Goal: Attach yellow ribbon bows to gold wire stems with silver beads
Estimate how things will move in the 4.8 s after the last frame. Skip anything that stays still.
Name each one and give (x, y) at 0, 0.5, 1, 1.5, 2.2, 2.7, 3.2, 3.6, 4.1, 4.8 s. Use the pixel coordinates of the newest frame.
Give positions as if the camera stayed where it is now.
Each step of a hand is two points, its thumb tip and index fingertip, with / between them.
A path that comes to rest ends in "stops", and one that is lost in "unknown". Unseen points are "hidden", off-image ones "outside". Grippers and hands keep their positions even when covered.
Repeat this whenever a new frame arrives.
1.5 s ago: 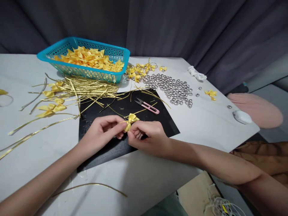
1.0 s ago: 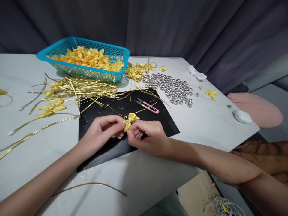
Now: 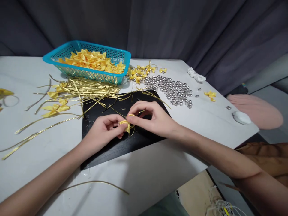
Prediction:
thin gold wire strand: hidden hidden hidden (124, 110) (126, 98) (137, 93) (139, 93) (138, 92) (140, 90) (144, 93)
left hand: (133, 127)/(126, 129) (130, 125)/(126, 128) (129, 126)/(125, 130) (129, 124)/(124, 130) (131, 125)/(125, 131) (129, 124)/(125, 130) (128, 126)/(125, 132) (127, 124)/(124, 131) stops
right hand: (126, 118)/(129, 119) (125, 118)/(124, 120) (120, 105)/(122, 107) (120, 89)/(125, 97) (146, 61)/(131, 74) (163, 63)/(149, 54) (162, 56)/(159, 49) (156, 59)/(151, 53) (159, 54)/(155, 47) (161, 55)/(151, 50)

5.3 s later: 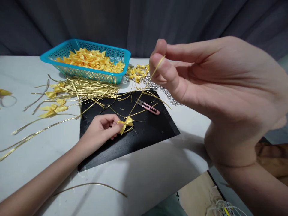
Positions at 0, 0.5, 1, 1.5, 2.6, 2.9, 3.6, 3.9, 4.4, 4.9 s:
yellow ribbon bow with silver bead: (126, 124) (127, 125) (126, 125) (127, 127) (125, 134) (125, 131) (126, 130) (125, 128) stops
pink thread snips: (148, 107) (148, 107) (148, 107) (148, 107) (148, 107) (148, 107) (146, 102) (160, 92) (142, 117) (137, 123)
thin gold wire strand: hidden hidden (139, 104) (142, 103) (131, 102) (132, 101) (131, 104) stops
left hand: (126, 125)/(119, 132) (127, 125)/(119, 132) (123, 120)/(118, 131) (129, 124)/(121, 133) (128, 131)/(130, 123) (127, 132)/(132, 117) (128, 131)/(132, 116) (128, 129)/(131, 114) stops
right hand: (177, 72)/(157, 49) (165, 49)/(159, 46) (145, 71)/(141, 62) (151, 63)/(146, 63) (134, 82)/(136, 82) (136, 84)/(141, 87) (149, 104)/(150, 104) (158, 94)/(158, 98) (142, 121)/(155, 128) (136, 126)/(149, 130)

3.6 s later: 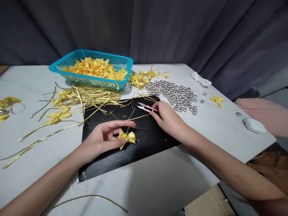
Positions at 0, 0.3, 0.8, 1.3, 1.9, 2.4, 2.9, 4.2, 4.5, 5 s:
pink thread snips: (148, 109) (162, 99) (144, 127) (139, 132) (136, 135) (136, 135) (136, 135) (135, 136) (135, 135) (149, 125)
left hand: (129, 140)/(134, 124) (129, 138)/(133, 122) (128, 138)/(131, 119) (129, 138)/(133, 119) (129, 139)/(134, 120) (129, 139)/(134, 120) (129, 139)/(134, 120) (129, 140)/(134, 121) (130, 140)/(135, 120) (128, 139)/(133, 117)
right hand: (151, 111)/(152, 110) (160, 102)/(161, 105) (143, 130)/(157, 137) (137, 135)/(151, 139) (137, 138)/(149, 139) (137, 135)/(149, 140) (137, 135)/(148, 139) (136, 138)/(147, 140) (135, 138)/(148, 139) (146, 129)/(157, 128)

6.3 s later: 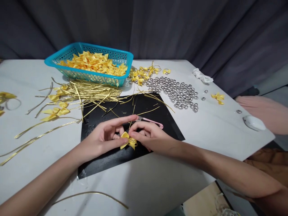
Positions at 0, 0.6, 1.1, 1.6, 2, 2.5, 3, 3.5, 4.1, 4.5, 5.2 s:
yellow ribbon bow with silver bead: (129, 141) (138, 125) (137, 128) (134, 130) (132, 128) (135, 128) (134, 138) (132, 133) (134, 131) (133, 129) (133, 129)
left hand: (131, 138)/(137, 116) (128, 135)/(130, 108) (133, 131)/(133, 119) (136, 131)/(131, 131) (131, 128)/(128, 124) (130, 127)/(130, 125) (133, 132)/(130, 130) (132, 132)/(127, 129) (129, 133)/(127, 132) (129, 131)/(124, 131) (127, 131)/(125, 131)
right hand: (128, 135)/(130, 137) (140, 123)/(139, 123) (140, 124)/(140, 125) (135, 131)/(141, 127) (135, 131)/(140, 132) (141, 122)/(144, 127) (135, 132)/(140, 135) (137, 136)/(140, 136) (147, 128)/(148, 133) (144, 130)/(145, 133) (148, 122)/(150, 128)

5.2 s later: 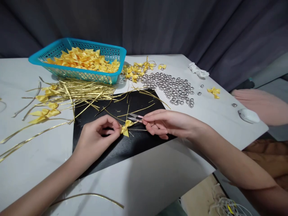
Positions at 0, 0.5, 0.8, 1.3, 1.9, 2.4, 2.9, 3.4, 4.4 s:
yellow ribbon bow with silver bead: (126, 127) (127, 128) (128, 131) (128, 133) (131, 121) (132, 125) (138, 118) (139, 122) (134, 141)
left hand: (121, 129)/(118, 129) (122, 131)/(120, 131) (124, 132)/(120, 133) (125, 133)/(122, 134) (131, 136)/(130, 138) (132, 142)/(129, 147) (129, 136)/(128, 143) (130, 142)/(127, 148) (124, 137)/(121, 145)
right hand: (142, 120)/(145, 126) (141, 123)/(138, 127) (135, 128)/(125, 126) (129, 136)/(124, 131) (130, 139)/(127, 128) (136, 126)/(139, 129) (146, 114)/(148, 115) (144, 117)/(137, 115) (143, 137)/(143, 138)

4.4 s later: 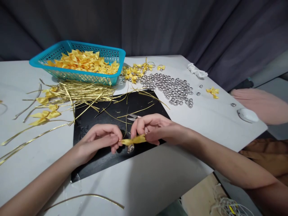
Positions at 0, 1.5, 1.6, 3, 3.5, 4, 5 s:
yellow ribbon bow with silver bead: (133, 142) (130, 145) (130, 145) (129, 140) (131, 136) (132, 129) (130, 130)
left hand: (124, 138)/(121, 146) (122, 139)/(115, 152) (122, 140)/(115, 153) (122, 137)/(119, 144) (124, 134)/(121, 142) (130, 136)/(124, 143) (131, 139)/(125, 142)
right hand: (142, 138)/(143, 139) (136, 143)/(142, 143) (137, 145)/(142, 145) (134, 137)/(130, 130) (130, 131)/(130, 131) (131, 123)/(135, 124) (130, 133)/(132, 134)

